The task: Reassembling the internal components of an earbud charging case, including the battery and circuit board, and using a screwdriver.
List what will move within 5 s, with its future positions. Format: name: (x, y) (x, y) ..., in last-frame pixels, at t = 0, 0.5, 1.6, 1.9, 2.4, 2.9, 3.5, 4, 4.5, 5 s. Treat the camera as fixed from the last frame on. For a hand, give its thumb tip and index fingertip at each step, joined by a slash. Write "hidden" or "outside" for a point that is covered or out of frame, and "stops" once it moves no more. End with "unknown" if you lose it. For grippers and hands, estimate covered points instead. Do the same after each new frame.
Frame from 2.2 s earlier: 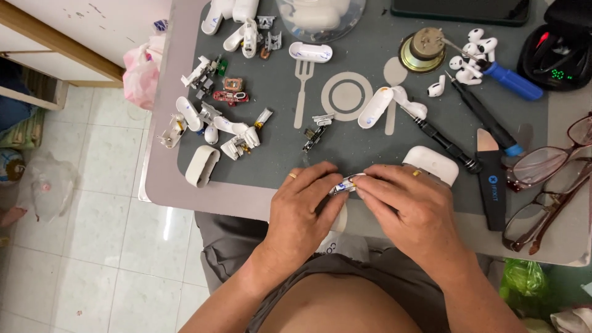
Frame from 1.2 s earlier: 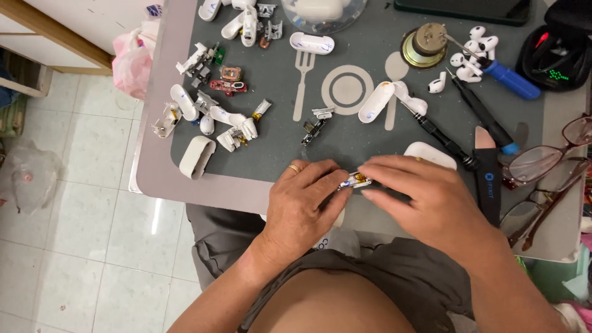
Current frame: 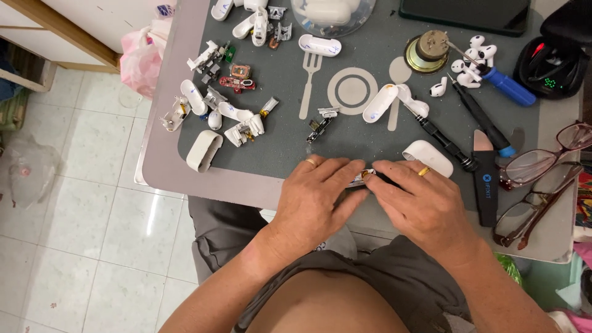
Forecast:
white inner case frame with battery: (359, 179) (371, 178) (369, 179) (376, 179) (375, 176) (375, 177) (368, 178) (370, 177) (359, 180) (360, 180)
left hand: (365, 185)/(360, 163) (370, 180)/(370, 172) (367, 181)/(372, 178) (369, 181)/(376, 178) (366, 181)/(381, 181) (371, 181)/(378, 175) (363, 182)/(376, 175) (361, 182)/(372, 172) (352, 181)/(367, 171) (350, 182)/(359, 174)
right hand: (379, 172)/(371, 180) (389, 182)/(388, 172) (381, 179)/(380, 172) (382, 179)/(378, 166) (384, 178)/(379, 169) (384, 177)/(378, 166) (383, 176)/(376, 172) (378, 176)/(370, 177) (375, 176)/(375, 188) (379, 174)/(381, 189)

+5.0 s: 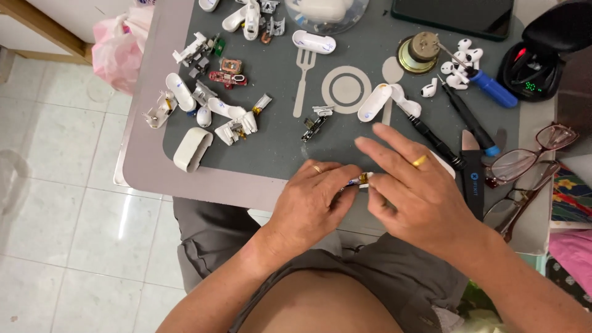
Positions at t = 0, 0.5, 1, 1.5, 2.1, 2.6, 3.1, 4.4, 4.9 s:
white inner case frame with battery: (359, 180) (365, 179) (362, 180) (361, 176) (351, 185) (363, 179) (355, 180) (357, 177) (374, 178)
left hand: (347, 182)/(358, 174) (356, 185)/(365, 177) (351, 181)/(362, 167) (346, 181)/(357, 167) (346, 184)/(351, 172) (354, 186)/(360, 175) (361, 182)/(358, 175) (359, 182)/(364, 162) (373, 180)/(377, 167)
right hand: (379, 175)/(380, 189) (382, 175)/(383, 184) (373, 177)/(373, 175) (370, 175)/(365, 176) (363, 176)/(369, 182) (377, 181)/(376, 183) (378, 180)/(375, 179) (373, 178)/(367, 179) (394, 178)/(389, 163)

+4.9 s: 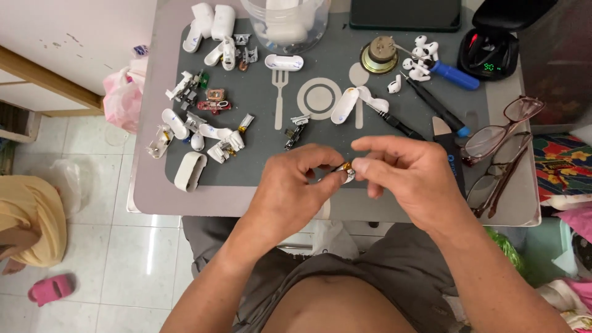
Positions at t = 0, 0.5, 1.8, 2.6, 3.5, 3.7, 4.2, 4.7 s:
left hand: (342, 174)/(344, 161) (344, 181)/(353, 164) (337, 181)/(338, 173) (338, 179)/(344, 172) (335, 177)/(344, 170) (335, 181)/(346, 169) stops
right hand: (360, 169)/(355, 156) (356, 170)/(354, 164) (350, 174)/(346, 163) stops

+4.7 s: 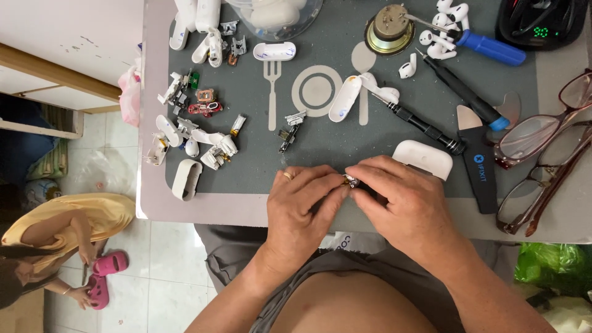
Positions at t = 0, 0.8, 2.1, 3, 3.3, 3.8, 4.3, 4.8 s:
white inner case frame with battery: (348, 182) (335, 186) (339, 181) (314, 191) (315, 191) (312, 186) (295, 189) (288, 198)
left hand: (347, 186)/(346, 178) (334, 188)/(340, 180) (334, 190)/(341, 183) (325, 191)/(327, 187) (330, 188)/(330, 182) (330, 182)/(333, 184) (327, 186)/(325, 195) (319, 192)/(329, 187)
right hand: (352, 181)/(346, 168) (351, 180)/(346, 170) (352, 180)/(344, 170) (360, 223)/(359, 208) (373, 228)/(376, 208) (350, 183)/(348, 166) (348, 178)/(346, 171) (348, 182)/(344, 175)

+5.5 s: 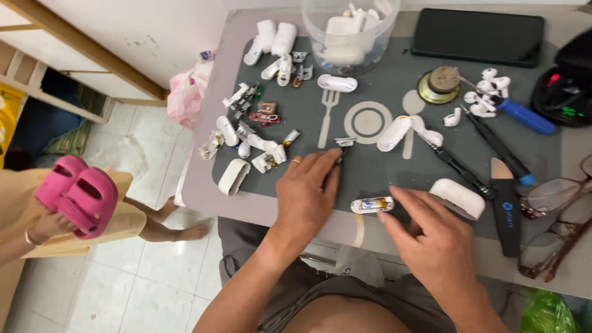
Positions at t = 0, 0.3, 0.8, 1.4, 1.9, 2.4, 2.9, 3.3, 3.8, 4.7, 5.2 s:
white inner case frame with battery: (372, 205) (372, 205) (372, 205) (383, 208) (392, 209) (401, 205) (404, 206) (402, 206) (389, 206) (517, 250) (356, 220)
small black circuit board: (339, 158) (335, 172) (357, 193) (372, 204) (379, 201) (380, 201) (380, 203) (379, 202) (375, 204) (533, 242) (376, 204)
left hand: (336, 166)/(338, 151) (322, 174)/(324, 166) (343, 194)/(351, 184) (362, 221)/(367, 203) (368, 212)/(375, 197) (370, 211)/(380, 198) (370, 212)/(379, 198) (369, 211)/(377, 199) (366, 214)/(372, 200) (487, 237)/(491, 238) (360, 214)/(369, 180)
right hand: (386, 210)/(393, 190) (391, 210)/(397, 192) (378, 212)/(375, 195) (390, 220)/(380, 212) (393, 211)/(398, 196) (394, 206)/(397, 194) (396, 207)/(400, 191) (399, 208)/(401, 193) (392, 200)/(392, 193) (528, 236)/(525, 222) (394, 209)/(392, 198)

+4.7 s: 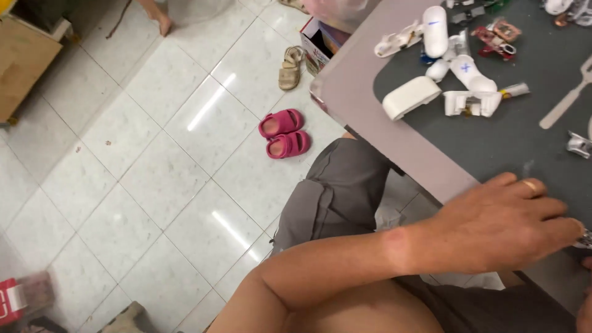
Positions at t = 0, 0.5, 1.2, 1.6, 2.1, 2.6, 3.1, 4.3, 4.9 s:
white inner case frame with battery: (585, 242) (430, 182) (421, 188) (430, 184) (425, 183) (423, 181) (413, 189) (417, 176) (418, 176)
small black circuit board: (585, 237) (431, 176) (421, 180) (431, 171) (428, 172) (426, 171) (415, 181) (416, 170) (416, 170)
left hand: (561, 225)/(562, 226) (413, 184)/(439, 146) (408, 192)/(419, 147) (410, 192)/(420, 155) (414, 199)/(420, 158) (410, 197)/(415, 160) (416, 205)/(436, 174) (406, 176)/(415, 165) (407, 177)/(411, 162)
right hand: (565, 230)/(563, 216) (454, 183)/(459, 170) (446, 180)/(443, 182) (459, 173)/(455, 168) (429, 184)/(443, 158) (425, 192)/(436, 163) (421, 187)/(426, 168) outside (562, 157)/(554, 160)

